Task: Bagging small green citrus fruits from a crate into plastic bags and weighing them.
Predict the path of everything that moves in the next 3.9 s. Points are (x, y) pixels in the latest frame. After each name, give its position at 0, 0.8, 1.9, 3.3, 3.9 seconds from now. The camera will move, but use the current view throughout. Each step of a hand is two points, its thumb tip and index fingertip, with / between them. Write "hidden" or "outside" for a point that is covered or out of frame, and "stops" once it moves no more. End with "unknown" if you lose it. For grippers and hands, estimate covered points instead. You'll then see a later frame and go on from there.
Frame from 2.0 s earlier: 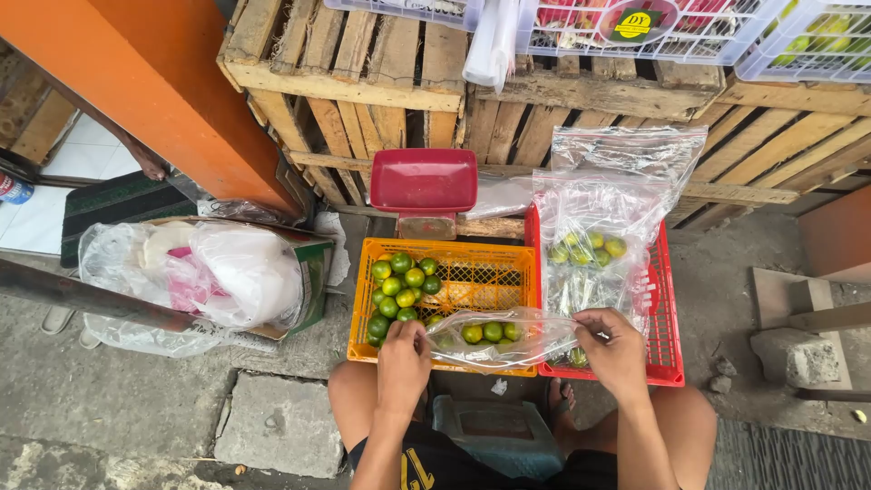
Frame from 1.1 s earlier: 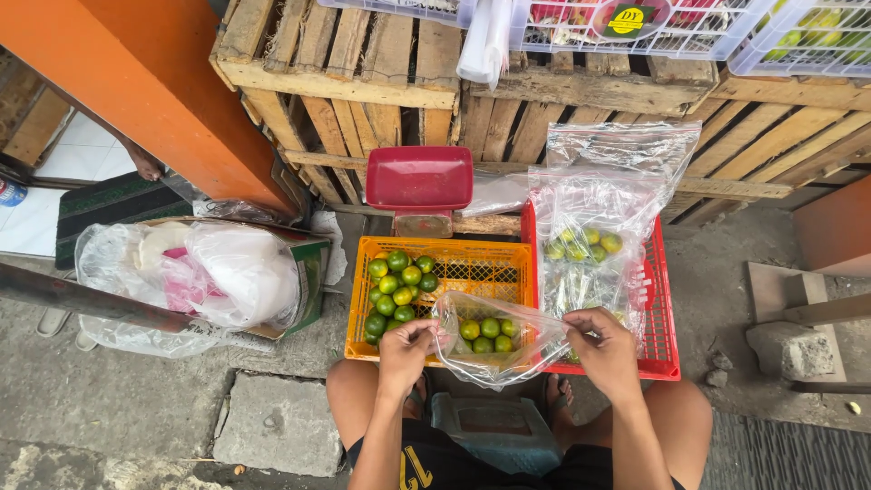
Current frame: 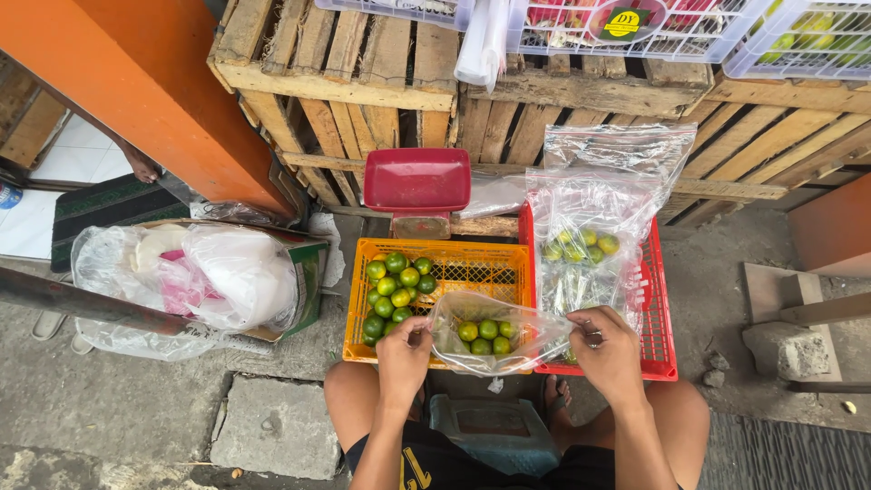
left hand: (427, 331)/(431, 322) (408, 335)/(419, 330) (407, 334)/(417, 331) (425, 337)/(430, 340) (412, 342)/(419, 344)
right hand: (579, 331)/(570, 318) (593, 327)/(584, 311) (580, 335)/(573, 332) (588, 363)/(584, 359) (579, 336)/(577, 337)

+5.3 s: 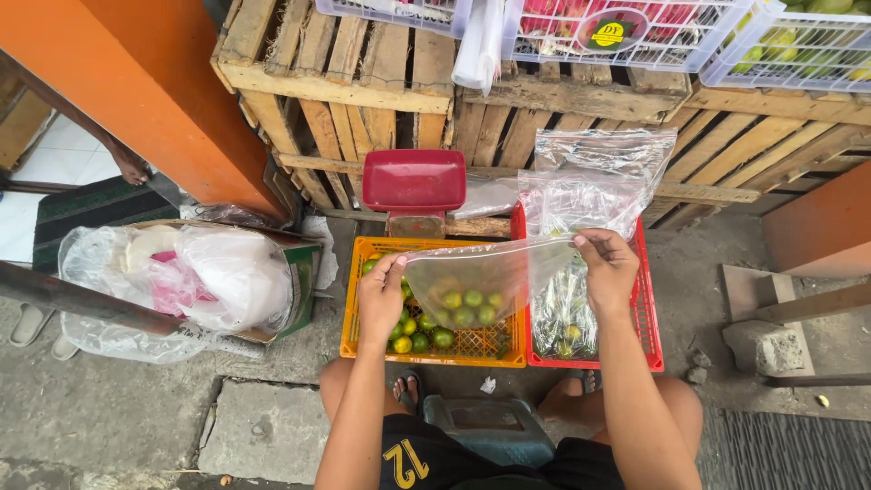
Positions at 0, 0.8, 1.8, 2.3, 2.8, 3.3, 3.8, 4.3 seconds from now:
clear zip bag of citrus fruits: (476, 283) (472, 289) (470, 289) (471, 290) (470, 297) (470, 288) (519, 266) (608, 236)
left hand: (399, 259)/(413, 255) (397, 280)/(400, 268) (412, 285)/(414, 285) (408, 283)/(415, 292) (426, 305)/(415, 290) (419, 296)/(421, 292) (453, 251)/(467, 243) (559, 237)/(554, 249)
right hand: (576, 238)/(581, 229) (544, 277)/(549, 265) (554, 273)/(551, 269) (556, 273)/(552, 271) (523, 310)/(525, 291) (520, 289)/(522, 287) (607, 256)/(610, 252) (679, 223)/(680, 222)

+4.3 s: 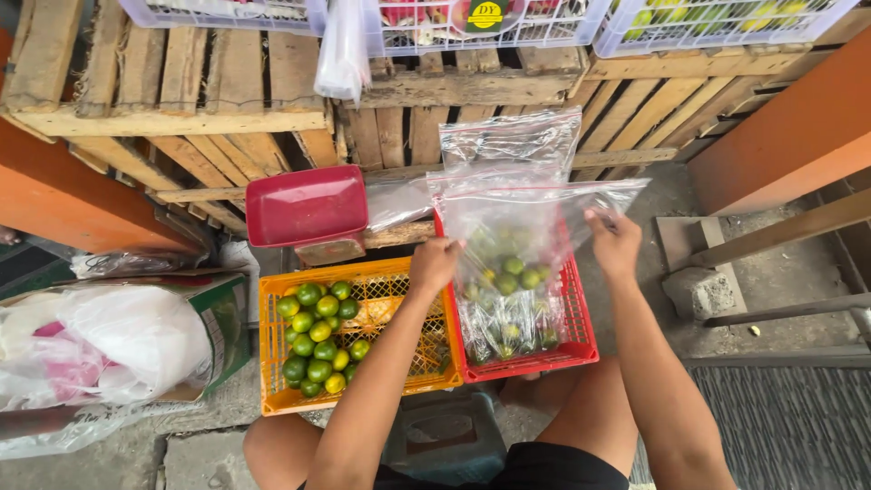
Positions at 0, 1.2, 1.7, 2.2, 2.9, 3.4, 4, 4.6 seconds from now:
clear zip bag of citrus fruits: (520, 238) (507, 209) (510, 207) (511, 212) (507, 231) (499, 220) (496, 221) (492, 223)
left hand: (467, 250)/(466, 261) (513, 277)/(517, 265) (508, 290)/(511, 260) (501, 310)/(507, 272) (481, 332)/(487, 296) (345, 384)/(335, 355) (343, 387)/(319, 360) (382, 372)/(350, 357)
right hand: (589, 212)/(590, 209) (495, 287)/(512, 248) (513, 277)/(528, 246) (515, 299)/(531, 261) (492, 322)/(493, 284) (468, 258)/(512, 233) (451, 248)/(508, 220) (457, 270)/(508, 233)

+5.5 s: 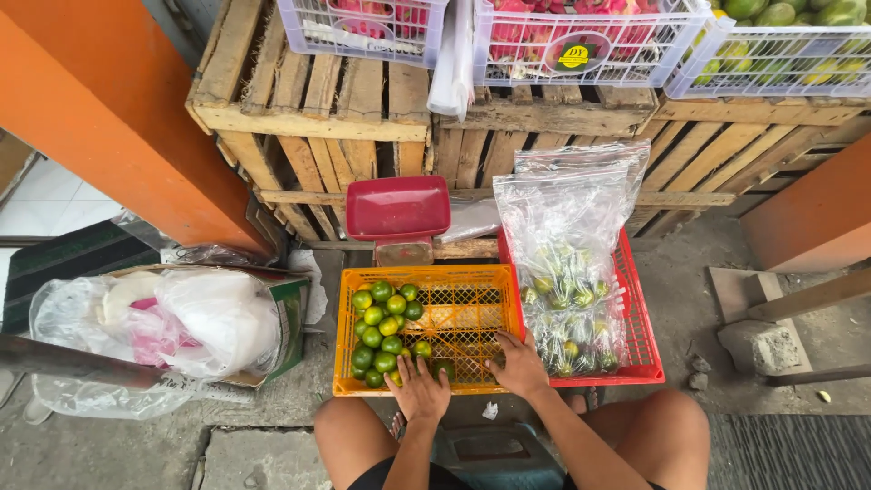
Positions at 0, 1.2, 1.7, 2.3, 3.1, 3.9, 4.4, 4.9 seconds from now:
left hand: (443, 369)/(418, 356) (451, 372)/(415, 353) (452, 370)/(416, 353) (453, 368)/(415, 352) (450, 368)/(428, 377) (405, 367)/(386, 340) (402, 364)/(385, 327) (399, 358)/(383, 325)
right hand: (485, 362)/(495, 333) (485, 363)/(493, 346) (486, 363)/(493, 345) (485, 361)/(493, 344) (486, 360)/(493, 345) (488, 360)/(492, 346) (434, 369)/(442, 344) (427, 346)/(426, 348)

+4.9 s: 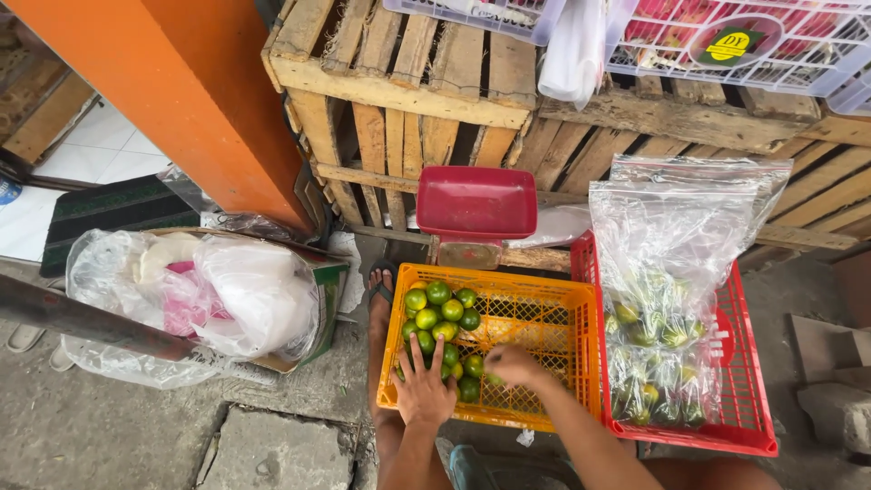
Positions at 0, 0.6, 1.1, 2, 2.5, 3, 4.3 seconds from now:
green citrus fruit: (494, 376) (485, 203) (448, 218) stops
yellow-green citrus fruit: (474, 365) (474, 365) (474, 365) (487, 351) (497, 340) (486, 210) (475, 224)
right hand: (486, 365)/(483, 367) (480, 215)/(479, 196) (502, 287)/(493, 282) (459, 400)/(462, 371) (495, 350)/(496, 327) (489, 224)/(483, 197) (490, 356)/(478, 346)

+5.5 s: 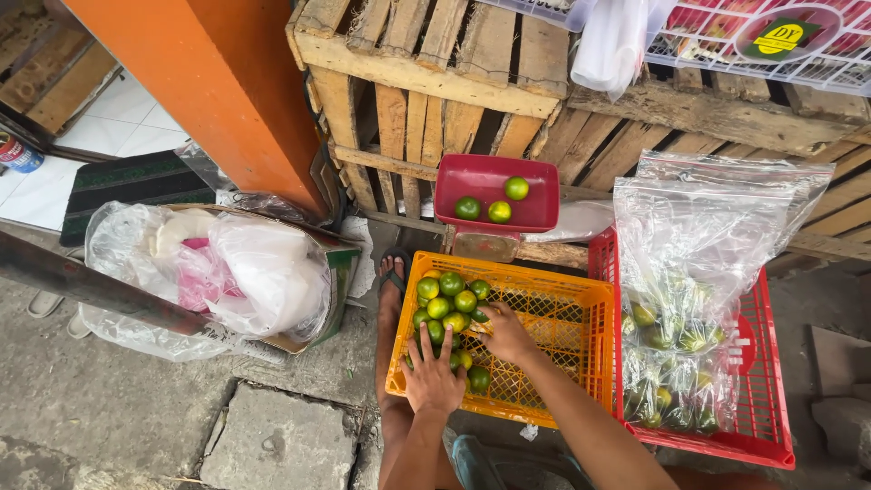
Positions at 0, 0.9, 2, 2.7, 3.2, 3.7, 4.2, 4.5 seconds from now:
dark green citrus fruit: (480, 313) (512, 222) (493, 211) stops
green citrus fruit: (478, 378) (478, 378) (487, 334) (487, 186) stops
yellowish citrus fruit: hidden hidden (480, 385) (480, 385) (484, 384) (492, 379) (513, 350) (534, 246)
right hand: (478, 336)/(478, 307) (502, 241)/(513, 206) (492, 318)/(480, 323) (518, 213)/(513, 198) (479, 384)/(478, 375) (484, 381)/(483, 373) (509, 341)/(509, 341) (524, 254)/(537, 233)

